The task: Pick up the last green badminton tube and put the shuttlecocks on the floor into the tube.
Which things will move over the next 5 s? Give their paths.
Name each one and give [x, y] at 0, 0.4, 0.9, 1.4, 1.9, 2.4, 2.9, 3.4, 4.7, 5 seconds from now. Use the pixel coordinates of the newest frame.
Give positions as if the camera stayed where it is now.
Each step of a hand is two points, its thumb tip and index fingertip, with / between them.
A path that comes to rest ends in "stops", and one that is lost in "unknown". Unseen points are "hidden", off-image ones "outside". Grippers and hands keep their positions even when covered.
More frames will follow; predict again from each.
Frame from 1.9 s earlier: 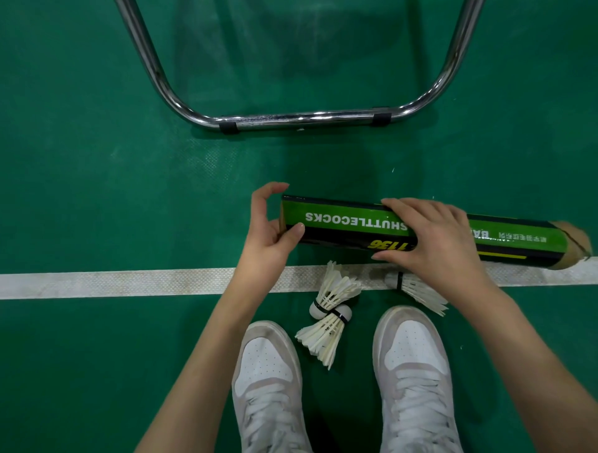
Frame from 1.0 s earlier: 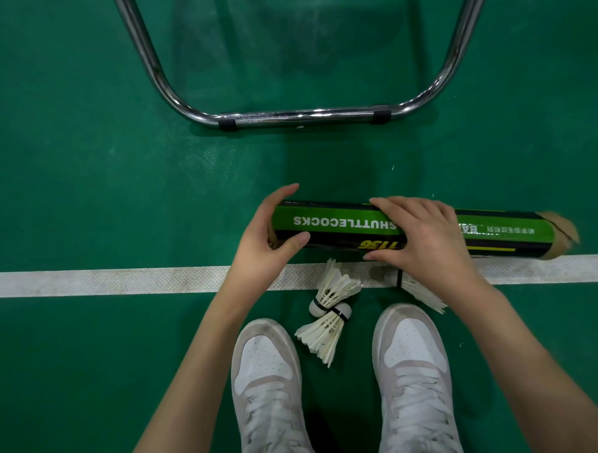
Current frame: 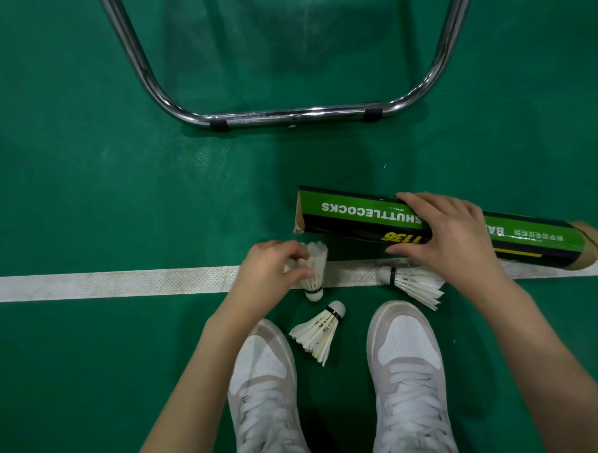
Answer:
green and black shuttlecock tube: [445, 228] [443, 230] [430, 234] [426, 236] [426, 235] [437, 238] [448, 238] [446, 240] [444, 240] [437, 236]
white feather shuttlecock: [314, 270] [255, 218] [275, 226] hidden hidden hidden hidden hidden hidden hidden
white feather shuttlecock: [320, 332] [320, 332] [320, 332] [320, 332] [320, 332] [320, 332] [320, 332] [320, 283] [262, 225] hidden
left hand: [315, 267]/[307, 257] [253, 214]/[244, 222] [301, 228]/[296, 228] [302, 244]/[309, 230] [300, 245]/[309, 229] [292, 252]/[285, 240] [308, 351]/[317, 307] [302, 265]/[307, 264] [235, 209]/[227, 199] [281, 203]/[288, 202]
right hand: [386, 251]/[400, 197] [384, 253]/[397, 198] [370, 259]/[380, 204] [370, 265]/[378, 209] [368, 264]/[377, 208] [381, 266]/[389, 211] [388, 261]/[400, 207] [385, 265]/[396, 210] [384, 266]/[395, 211] [378, 262]/[387, 206]

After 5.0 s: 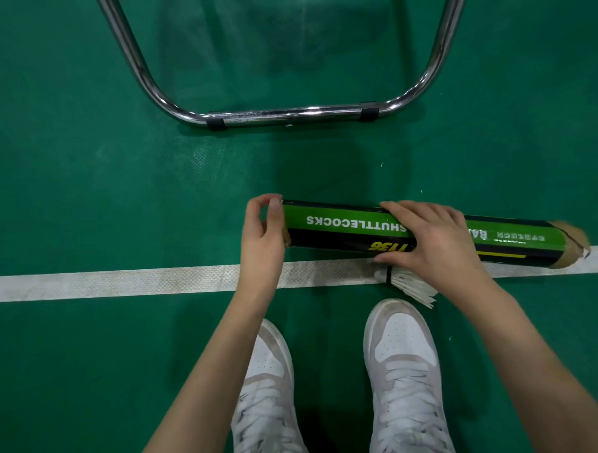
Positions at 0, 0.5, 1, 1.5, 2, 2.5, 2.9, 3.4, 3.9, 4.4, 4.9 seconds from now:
green and black shuttlecock tube: [433, 234] [435, 231] [447, 235] [481, 240] [546, 256] [573, 276] [568, 276] [526, 268] [457, 243] [420, 235] [420, 233]
white feather shuttlecock: [408, 283] [408, 283] [408, 283] [408, 283] [408, 283] [422, 284] [407, 263] [333, 215] [305, 222] [268, 221] hidden
left hand: [277, 201]/[284, 200] [329, 223]/[306, 170] [340, 227]/[311, 166] [368, 224]/[347, 156] [381, 218]/[384, 212] [410, 291]/[456, 281] [399, 275]/[415, 258] [337, 209]/[327, 227] [295, 198]/[316, 226] [300, 227]/[285, 226] [296, 231]/[305, 229]
right hand: [374, 260]/[383, 205] [376, 256]/[386, 199] [387, 260]/[399, 204] [415, 261]/[429, 205] [477, 266]/[503, 208] [496, 277]/[525, 227] [491, 277]/[521, 226] [455, 279]/[477, 224] [400, 268]/[414, 210] [370, 261]/[380, 203] [369, 264]/[376, 205]

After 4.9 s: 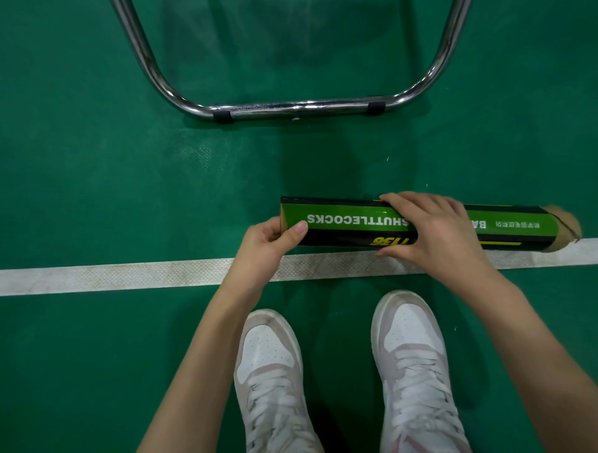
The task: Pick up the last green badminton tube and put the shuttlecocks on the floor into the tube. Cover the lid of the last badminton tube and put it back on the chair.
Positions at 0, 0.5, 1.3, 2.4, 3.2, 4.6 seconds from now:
green and black shuttlecock tube: [428, 225] [428, 228] [409, 187] hidden hidden hidden
left hand: [306, 223]/[314, 221] [308, 235]/[323, 228] [324, 163]/[233, 122] unknown
right hand: [376, 256]/[383, 198] [380, 261]/[384, 202] [361, 223]/[379, 151] unknown

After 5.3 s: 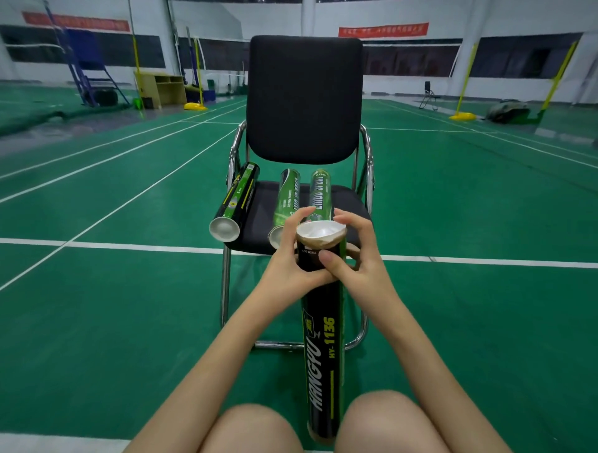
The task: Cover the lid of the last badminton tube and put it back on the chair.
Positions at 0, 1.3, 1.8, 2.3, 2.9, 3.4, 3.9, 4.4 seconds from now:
green and black shuttlecock tube: [323, 334] [321, 341] [312, 329] [290, 246] [284, 129] [260, 189] [260, 196] [260, 198]
white round tube lid: [320, 230] [330, 231] [324, 220] [345, 121] [275, 103] [260, 195] [253, 218] [251, 228]
left hand: [343, 270]/[322, 210] [345, 274]/[327, 222] [342, 268]/[323, 208] [348, 222]/[318, 79] [290, 175]/[275, 75] [257, 216]/[260, 178] [247, 222]/[256, 202] [254, 223]/[257, 211]
right hand: [316, 251]/[329, 219] [325, 251]/[340, 233] [330, 235]/[335, 220] [338, 159]/[338, 106] [274, 163]/[294, 87] [264, 228]/[273, 182] [262, 231]/[258, 192] [262, 238]/[265, 203]

